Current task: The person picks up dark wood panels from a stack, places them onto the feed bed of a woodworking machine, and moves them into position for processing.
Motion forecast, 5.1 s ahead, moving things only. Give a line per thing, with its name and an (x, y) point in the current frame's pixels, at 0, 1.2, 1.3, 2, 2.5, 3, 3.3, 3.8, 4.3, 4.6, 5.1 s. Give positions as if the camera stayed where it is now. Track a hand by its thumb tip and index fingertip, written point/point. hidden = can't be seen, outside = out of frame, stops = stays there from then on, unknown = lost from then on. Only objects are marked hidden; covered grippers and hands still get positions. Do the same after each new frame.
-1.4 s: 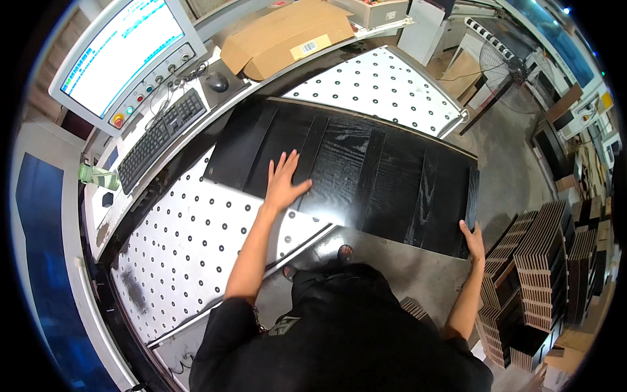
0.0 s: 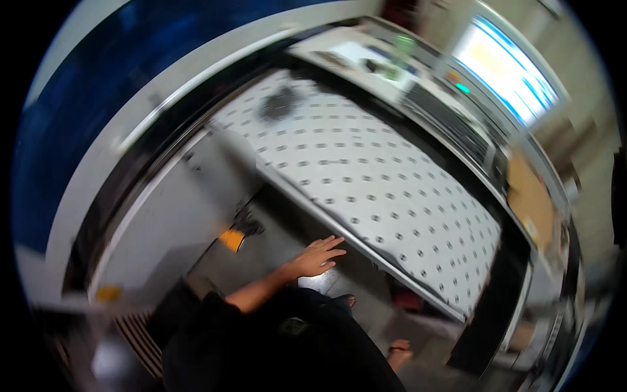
black slatted wood panel: hidden outside outside outside outside outside outside outside (86, 293) (239, 236) (344, 240)
left hand: (333, 265)/(344, 251) outside outside outside outside/(318, 390) outside outside outside outside (154, 332)/(156, 335) (271, 226)/(263, 230)
right hand: (408, 345)/(407, 338) (317, 265)/(317, 265) (321, 268)/(321, 267) (235, 340)/(238, 337) (222, 380)/(231, 375) outside/(245, 381) outside/(242, 383) (221, 391)/(226, 383) (207, 354)/(199, 352) (292, 323)/(288, 328) (341, 314)/(332, 311)

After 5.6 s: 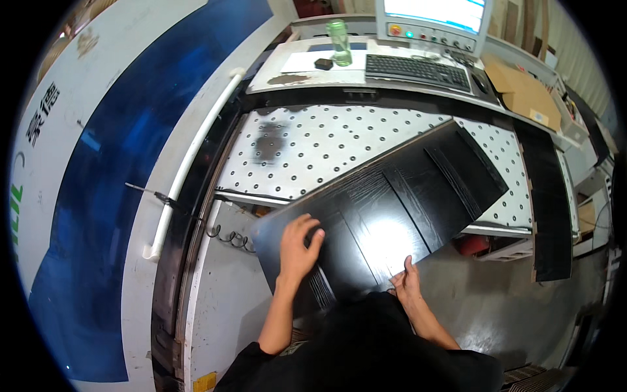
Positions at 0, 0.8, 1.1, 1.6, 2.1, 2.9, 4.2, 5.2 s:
black slatted wood panel: (377, 220) (316, 158) (307, 152) (302, 141) stops
left hand: (320, 233)/(315, 222) (267, 198)/(263, 179) (251, 188)/(235, 187) (271, 169)/(244, 172) (262, 164)/(236, 167) (253, 165)/(235, 162) stops
right hand: (407, 255)/(400, 254) (451, 191)/(461, 186) (400, 200)/(415, 180) (384, 183)/(393, 164) (369, 174)/(379, 155) (365, 177)/(371, 149) (372, 179)/(373, 152) (371, 177)/(374, 150)

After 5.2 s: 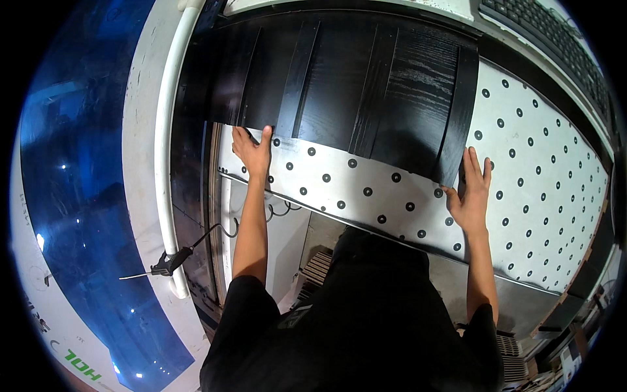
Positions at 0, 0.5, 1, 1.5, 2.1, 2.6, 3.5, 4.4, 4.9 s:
black slatted wood panel: (338, 83) (338, 83) (315, 79) (337, 76) (278, 62) hidden hidden hidden hidden
left hand: (271, 128)/(238, 125) (272, 127)/(239, 124) (277, 122)/(240, 122) (279, 114)/(246, 113) (302, 166)/(289, 163) (469, 299)/(473, 290) (523, 305)/(523, 299) (552, 318)/(552, 313) (563, 320)/(562, 318)
right hand: (447, 187)/(466, 150) (445, 184)/(468, 149) (444, 180)/(469, 148) (448, 185)/(467, 168) (432, 308)/(440, 300) (467, 339)/(473, 332) (462, 322)/(459, 318) (517, 353)/(516, 350) (534, 347)/(533, 345)

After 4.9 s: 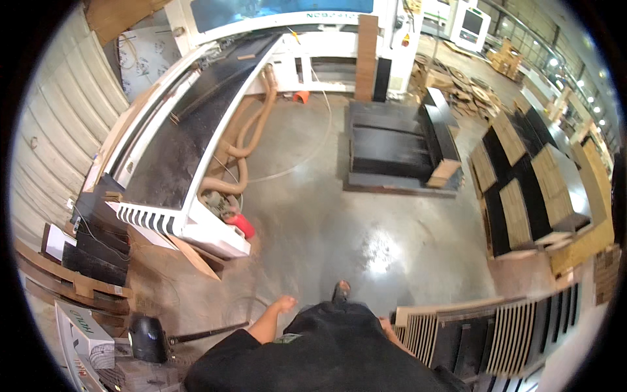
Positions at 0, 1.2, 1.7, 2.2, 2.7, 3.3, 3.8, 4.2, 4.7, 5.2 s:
stack of narrow dark boards: hidden (218, 90) (218, 90) (220, 93) (226, 74) stops
yellow air blow gun: (295, 35) (295, 35) (295, 35) (295, 35) (295, 35) (295, 35) (295, 35) (295, 35) (295, 31) (279, 46)
left hand: (299, 299)/(299, 301) (229, 119)/(229, 119) (173, 134)/(164, 140) (171, 144)/(167, 149) (212, 77)/(204, 77) (247, 58)/(242, 57) stops
right hand: (376, 314)/(374, 318) (330, 154)/(330, 158) (263, 66)/(265, 66) (255, 74)/(258, 73) (260, 70)/(258, 73) (273, 52)/(274, 54) (269, 48)/(268, 53) (300, 38)/(301, 36) (295, 33)/(295, 34) (281, 43)/(281, 47)

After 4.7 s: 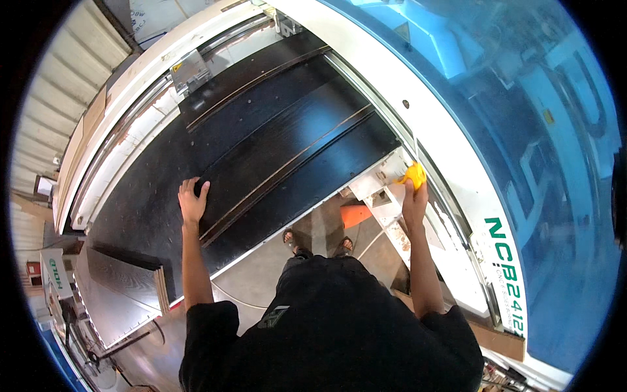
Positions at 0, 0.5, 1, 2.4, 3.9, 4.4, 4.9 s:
narrow dark wood board: (250, 78) (250, 78) (250, 78) (226, 124) (135, 276) (124, 280) (124, 280)
narrow dark wood board: (274, 157) (279, 159) (279, 159) (279, 159) (279, 159) (264, 168) (273, 155)
yellow air blow gun: (414, 175) (292, 225) (350, 143) hidden (414, 193) stops
left hand: (208, 182)/(200, 177) (212, 185)/(203, 179) (234, 123)/(225, 109) (179, 192)/(162, 192) (140, 279)/(130, 287) (132, 282)/(124, 287) (212, 207)/(192, 192)
right hand: (408, 180)/(411, 173) (294, 234)/(301, 223) (348, 154)/(355, 152) (309, 94)/(314, 79) (200, 258)/(199, 256) (253, 200)/(250, 186) (290, 161)/(285, 141)

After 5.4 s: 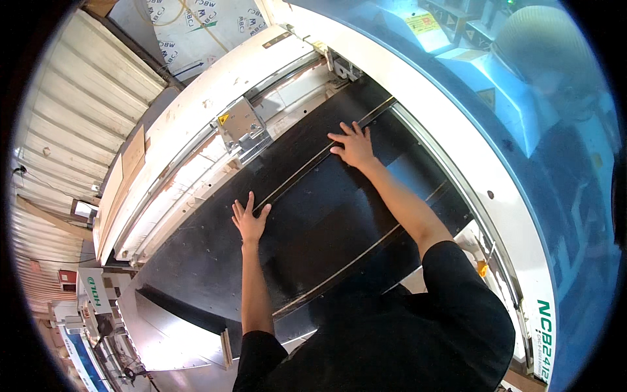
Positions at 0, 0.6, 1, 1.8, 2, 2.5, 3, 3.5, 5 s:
narrow dark wood board: (304, 142) (312, 135) (307, 135) (306, 136) (302, 138) (311, 134) (317, 120) hidden hidden
left hand: (270, 207)/(251, 194) (276, 187)/(263, 175) (278, 184)/(266, 174) (281, 185)/(250, 180) (282, 184)/(251, 179) (283, 185)/(251, 181) (231, 266)/(230, 271) outside unknown
right hand: (332, 151)/(331, 136) (345, 135)/(362, 117) (338, 140)/(359, 114) (333, 145)/(355, 116) unknown

